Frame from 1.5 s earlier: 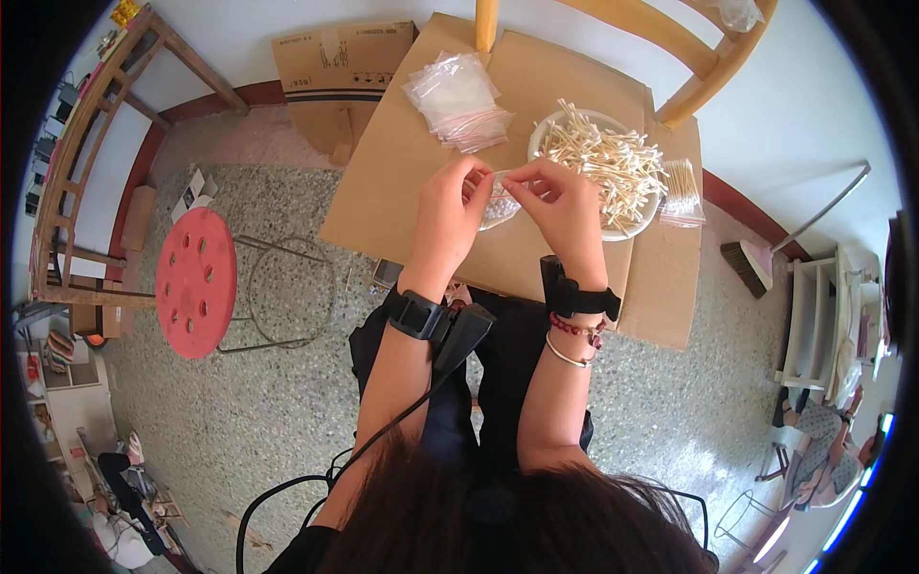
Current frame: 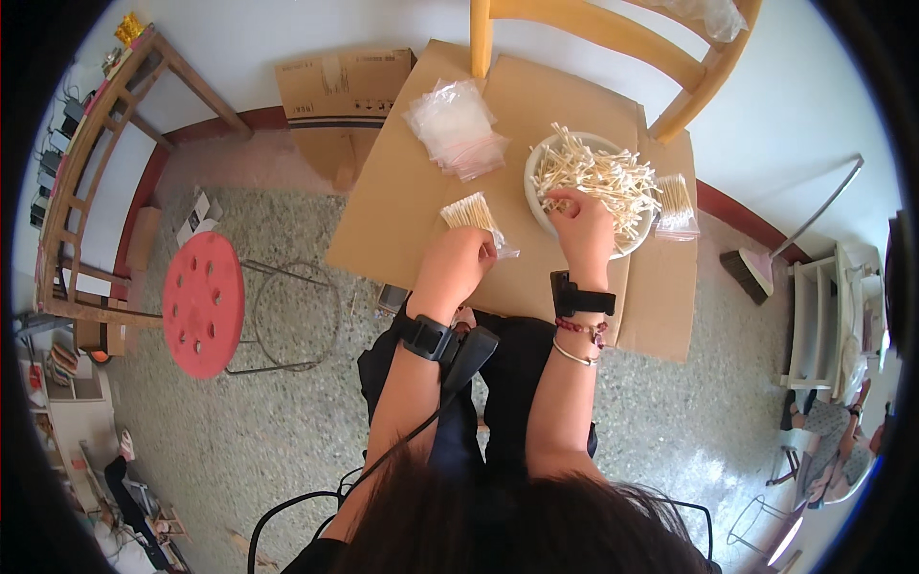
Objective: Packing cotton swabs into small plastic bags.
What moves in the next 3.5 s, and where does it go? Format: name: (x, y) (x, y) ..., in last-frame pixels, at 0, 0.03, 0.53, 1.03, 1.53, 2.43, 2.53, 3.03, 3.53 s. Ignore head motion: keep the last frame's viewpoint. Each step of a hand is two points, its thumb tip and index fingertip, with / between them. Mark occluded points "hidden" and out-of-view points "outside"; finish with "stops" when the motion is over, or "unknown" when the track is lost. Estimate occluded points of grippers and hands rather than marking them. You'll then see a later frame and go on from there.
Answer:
small plastic bag of cotton swabs: (475, 221) (474, 221) (472, 220) (483, 229) (502, 244) (502, 244) (502, 244) (502, 244) (475, 222)
wooden cotton swab: hidden hidden (584, 188) (555, 186) (547, 177) (518, 187) (521, 187) (511, 183) (589, 174)
left hand: (486, 260)/(484, 255) (486, 260)/(485, 254) (493, 256)/(487, 252) (538, 199)/(535, 182) (531, 186)/(520, 168) (518, 191)/(516, 178) (516, 192)/(515, 178) (506, 189)/(510, 175) (501, 263)/(488, 251)
right hand: (557, 213)/(552, 199) (557, 212)/(552, 198) (581, 193)/(582, 186) (582, 183)/(572, 170) (572, 180)/(564, 171) (534, 197)/(538, 174) (539, 196)/(543, 176) (546, 187)/(543, 174) (601, 167)/(593, 170)

